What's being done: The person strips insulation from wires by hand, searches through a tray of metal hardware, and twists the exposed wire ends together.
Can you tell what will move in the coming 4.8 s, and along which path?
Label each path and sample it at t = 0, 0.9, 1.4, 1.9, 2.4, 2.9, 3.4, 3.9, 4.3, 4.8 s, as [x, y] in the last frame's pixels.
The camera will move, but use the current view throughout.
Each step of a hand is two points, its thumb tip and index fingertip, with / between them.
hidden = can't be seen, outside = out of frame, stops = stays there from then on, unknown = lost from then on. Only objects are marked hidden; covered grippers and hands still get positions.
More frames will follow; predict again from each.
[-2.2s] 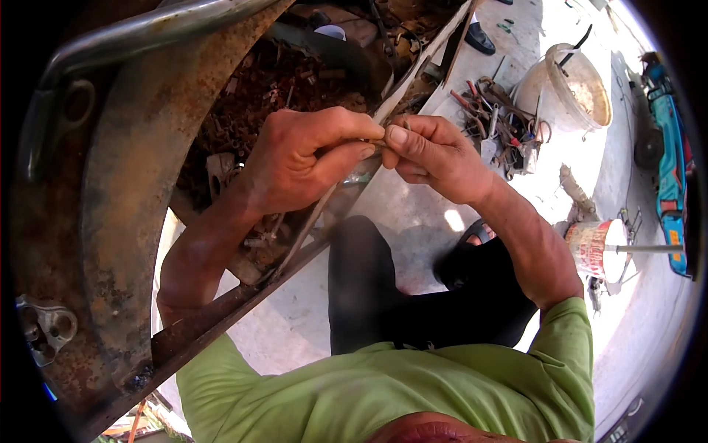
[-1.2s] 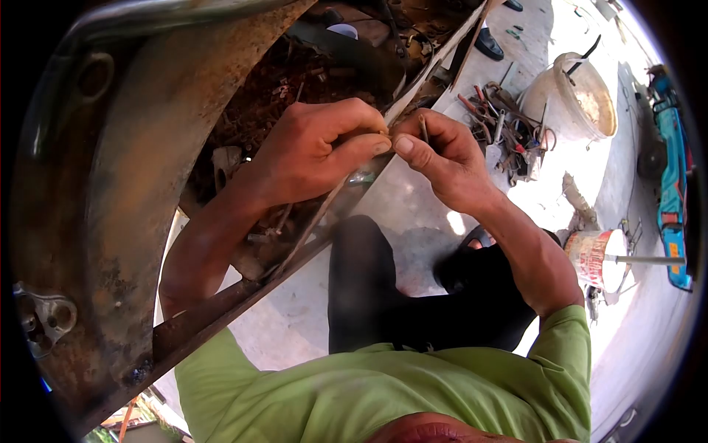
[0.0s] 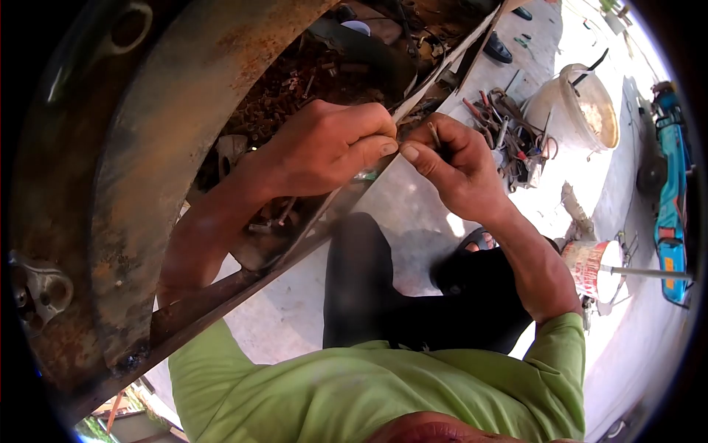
left hand: [388, 142]/[387, 135] [381, 141]/[392, 125] [389, 143]/[392, 132] [391, 143]/[392, 133] [379, 141]/[389, 131] [381, 145]/[391, 133] [382, 146]/[393, 133] [379, 151]/[395, 125] stops
right hand: [406, 152]/[414, 155] [405, 146]/[413, 146] [406, 147]/[412, 149] [406, 142]/[409, 153] [403, 147]/[408, 154] [404, 147]/[403, 159] [404, 148]/[405, 156] [418, 139]/[409, 166] [416, 140]/[404, 166] [409, 142]/[400, 164]

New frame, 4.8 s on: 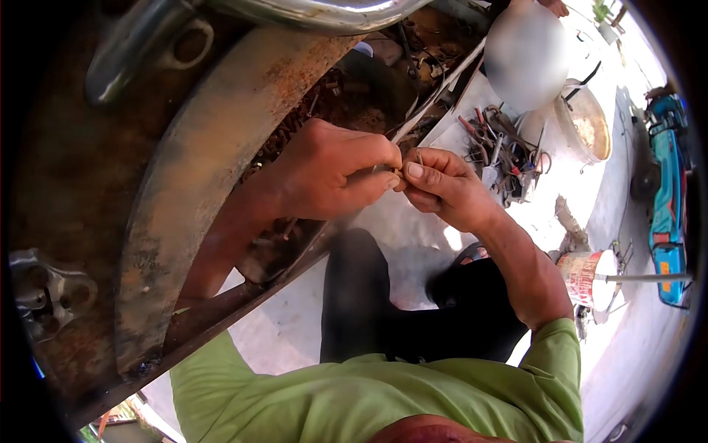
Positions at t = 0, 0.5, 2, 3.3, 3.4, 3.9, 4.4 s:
left hand: [382, 174]/[390, 163] [378, 174]/[385, 163] [392, 145]/[377, 161] [391, 161]/[387, 156] [389, 161]/[388, 153] [392, 163]/[391, 160] [383, 167]/[387, 154]
right hand: [411, 162]/[402, 182] [410, 167]/[402, 183] [405, 175]/[413, 169] [407, 171]/[408, 167] [407, 169]/[407, 166] [411, 177]/[414, 165] [415, 178]/[419, 166]

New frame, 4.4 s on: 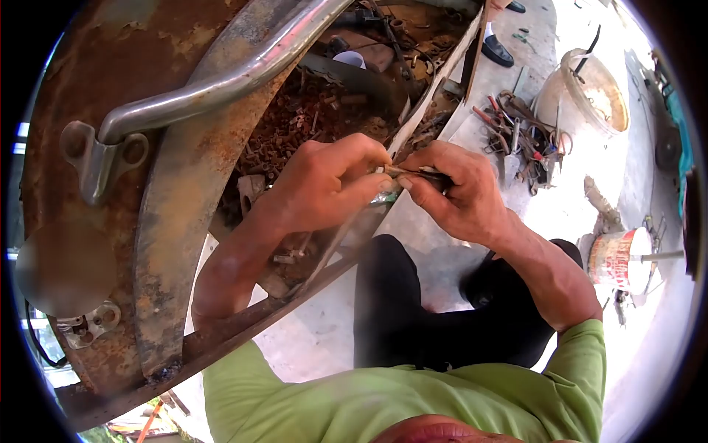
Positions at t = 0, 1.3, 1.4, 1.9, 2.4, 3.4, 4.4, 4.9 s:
thin brass-colored metal wire piece: [398, 172] [399, 174] [400, 173] [397, 176] [412, 163] [414, 175] stops
left hand: [378, 178]/[380, 164] [381, 177]/[386, 163] [384, 177]/[386, 165] [379, 181]/[382, 169] [301, 144]/[305, 144] [286, 129]/[288, 123] [281, 109]/[286, 107] [317, 157]/[324, 149]
right hand: [411, 184]/[413, 172] [410, 184]/[415, 175] [408, 184]/[413, 175] [406, 180]/[405, 184] [417, 173]/[417, 173] [419, 173]/[415, 191] stops

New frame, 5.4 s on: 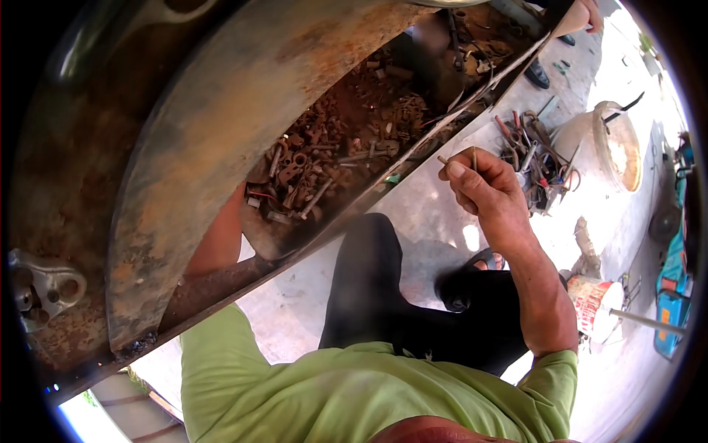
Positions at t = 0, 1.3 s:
left hand: [333, 72]/[338, 70] [383, 80]/[381, 64]

